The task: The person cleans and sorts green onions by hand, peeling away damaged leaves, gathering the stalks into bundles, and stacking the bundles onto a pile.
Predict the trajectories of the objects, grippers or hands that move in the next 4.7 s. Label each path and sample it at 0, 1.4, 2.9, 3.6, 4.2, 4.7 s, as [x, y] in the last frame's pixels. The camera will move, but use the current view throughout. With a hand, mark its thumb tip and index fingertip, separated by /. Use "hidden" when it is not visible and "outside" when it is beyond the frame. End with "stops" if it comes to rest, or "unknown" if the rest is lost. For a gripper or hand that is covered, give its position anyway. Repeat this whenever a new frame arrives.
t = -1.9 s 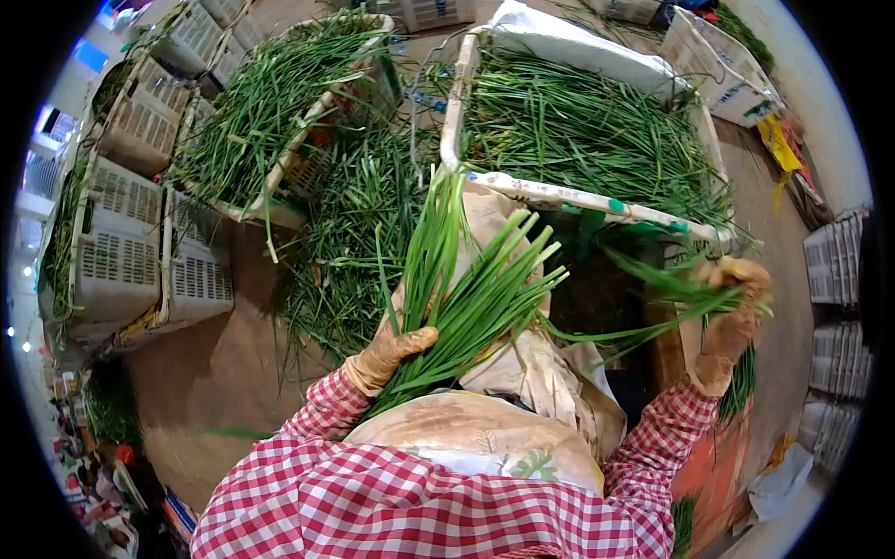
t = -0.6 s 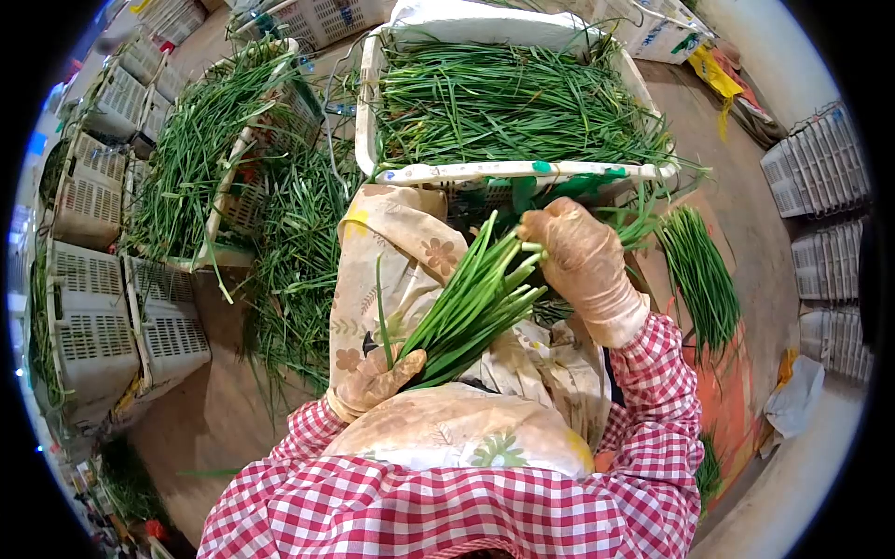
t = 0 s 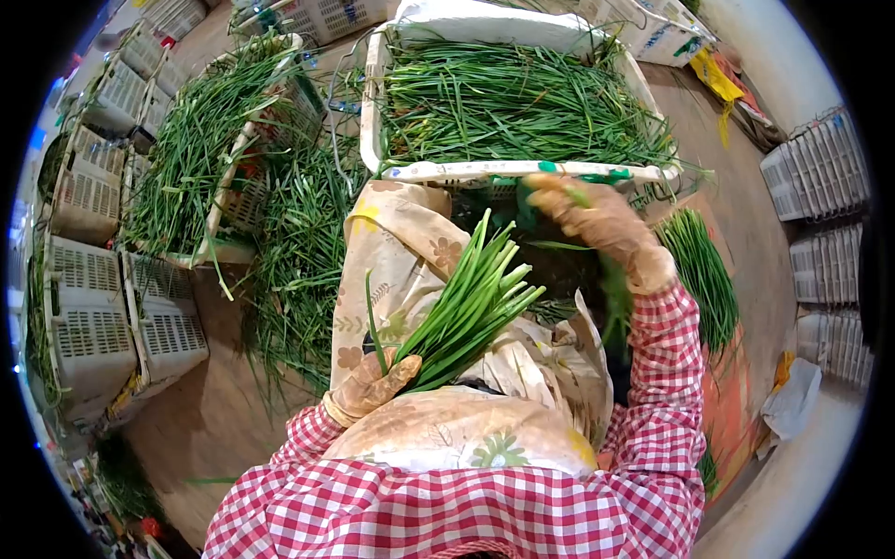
bunch of green onions: [461, 310] [456, 309] [490, 300] [455, 295] [432, 298] [406, 293]
small handful of green onion stalks: [611, 279] [584, 291] [576, 342] [658, 274] [633, 304] [631, 325]
left hand: [395, 367]/[407, 349] [393, 362]/[410, 324] [442, 340]/[462, 295] [437, 349]/[445, 304] [402, 339]/[430, 319] [380, 340]/[409, 311]
right hand: [552, 201]/[549, 192] [524, 214]/[521, 219] [589, 261]/[567, 268] [552, 278]/[553, 264] [691, 254]/[666, 255] [564, 311]/[555, 303]

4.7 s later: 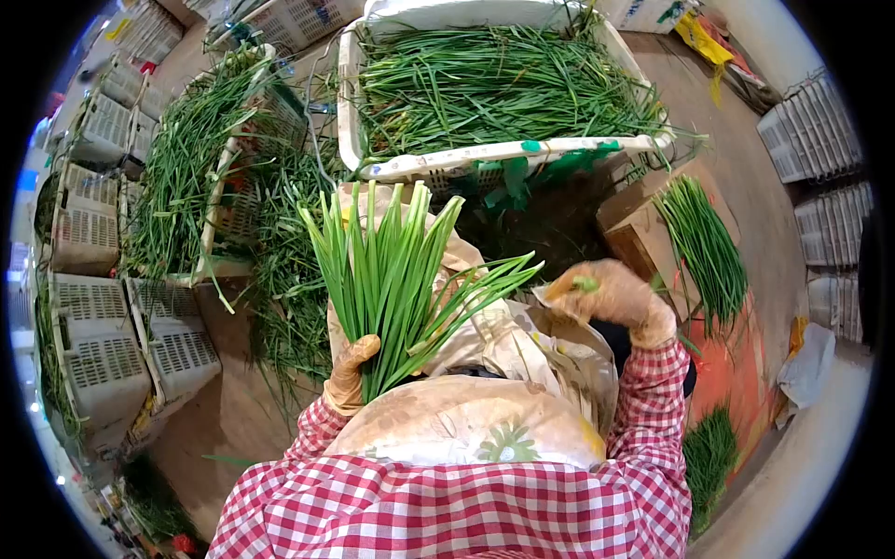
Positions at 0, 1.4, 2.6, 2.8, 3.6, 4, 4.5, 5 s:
bunch of green onions: [392, 291] [461, 299] [471, 298] [473, 302] [422, 296] [417, 293] [416, 292] [455, 287]
small handful of green onion stalks: [629, 305] [547, 242] [587, 210] [554, 228] [602, 243] [582, 295] [591, 245] [523, 304]
left hand: [369, 341]/[398, 308] [438, 339]/[451, 302] [434, 333]/[452, 329] [418, 334]/[435, 319] [364, 305]/[412, 298] [354, 304]/[406, 294] [353, 311]/[405, 300] [397, 321]/[421, 304]
right hand: [556, 296]/[548, 287] [444, 228]/[450, 212] [492, 227]/[499, 190] [466, 238]/[458, 217] [636, 216]/[632, 212] [571, 224]/[558, 215] [590, 213]/[596, 186] [503, 222]/[482, 234]

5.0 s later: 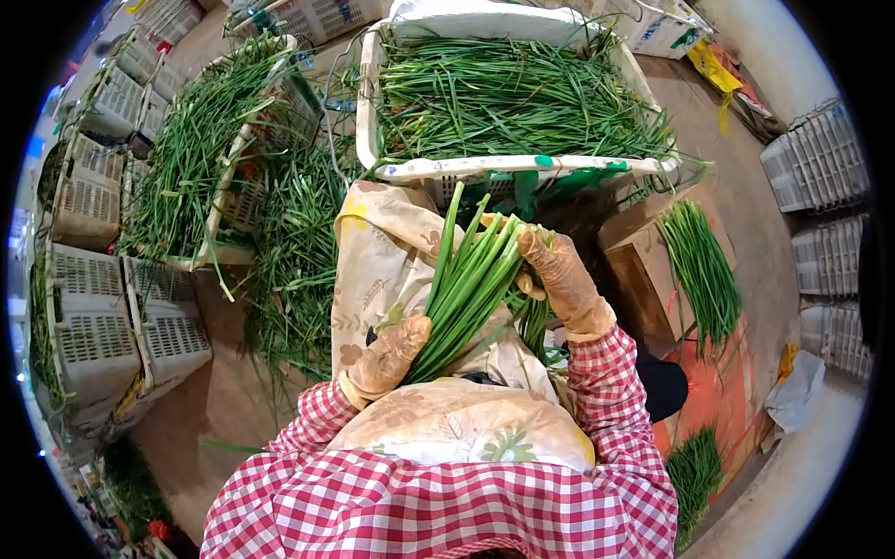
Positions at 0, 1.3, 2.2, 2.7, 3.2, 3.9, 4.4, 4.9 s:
bunch of green onions: [466, 291] [478, 316] [662, 208] [659, 202] [791, 226] [705, 268] stops
small handful of green onion stalks: [533, 310] [545, 343] hidden hidden hidden hidden hidden hidden
left hand: [403, 320]/[427, 306] [523, 265]/[530, 254] [711, 155]/[724, 126] [699, 377]/[709, 368] unknown
right hand: [521, 231]/[497, 241] [518, 225]/[528, 175] [685, 284]/[747, 193] [619, 291]/[679, 221] [753, 230]/[804, 204] [703, 254]/[725, 237] [695, 262]/[719, 245] [690, 259]/[724, 231]

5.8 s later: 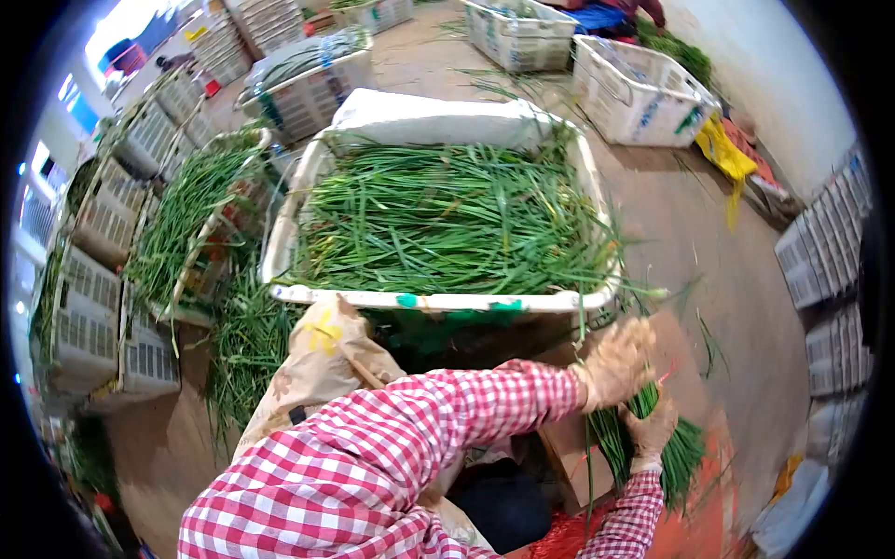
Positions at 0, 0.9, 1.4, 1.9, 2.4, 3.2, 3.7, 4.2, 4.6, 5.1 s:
thick bunch of green onions: hidden [356, 192] [364, 181] [343, 194] [413, 157] [177, 120] [277, 296] [316, 362] [180, 295] [277, 415]
left hand: [648, 377]/[651, 341] [288, 246]/[279, 246] [284, 244]/[280, 249] [284, 244]/[280, 245] [344, 183]/[326, 143] [194, 128]/[197, 84] [250, 217]/[314, 217] [313, 345]/[365, 346] [177, 348]/[215, 324] [240, 436]/[255, 433]
right hand: [620, 410]/[657, 386] [438, 242]/[457, 207] [366, 218]/[375, 164] [360, 219]/[372, 182] [418, 187]/[428, 175] [189, 201]/[224, 103] [310, 399]/[366, 335] [318, 433]/[344, 414] [255, 449]/[268, 377] [374, 347]/[349, 348]

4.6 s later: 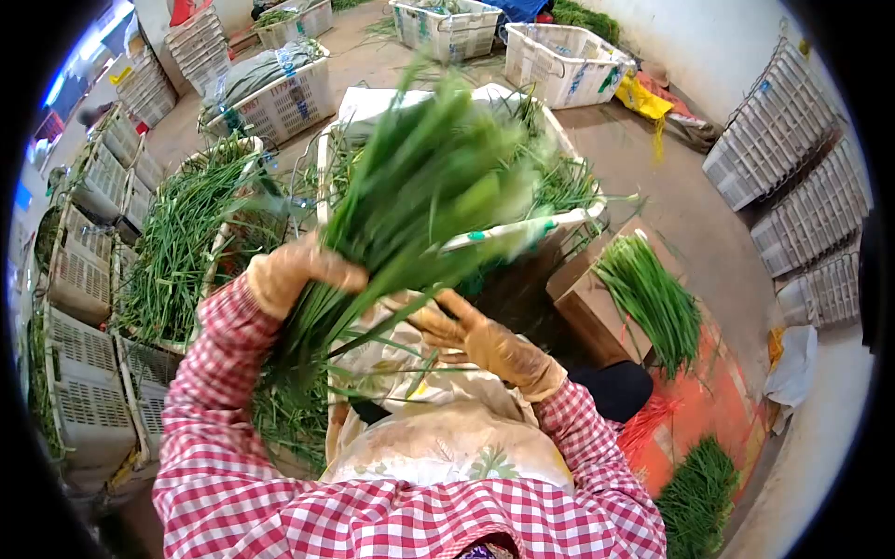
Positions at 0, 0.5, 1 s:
thick bunch of green onions: [399, 210] [405, 366] [393, 368]
left hand: [356, 288]/[393, 253] [365, 412]/[376, 404] [360, 409]/[371, 381]
right hand: [491, 332]/[433, 299] [523, 238]/[496, 251] [461, 315]/[477, 313]

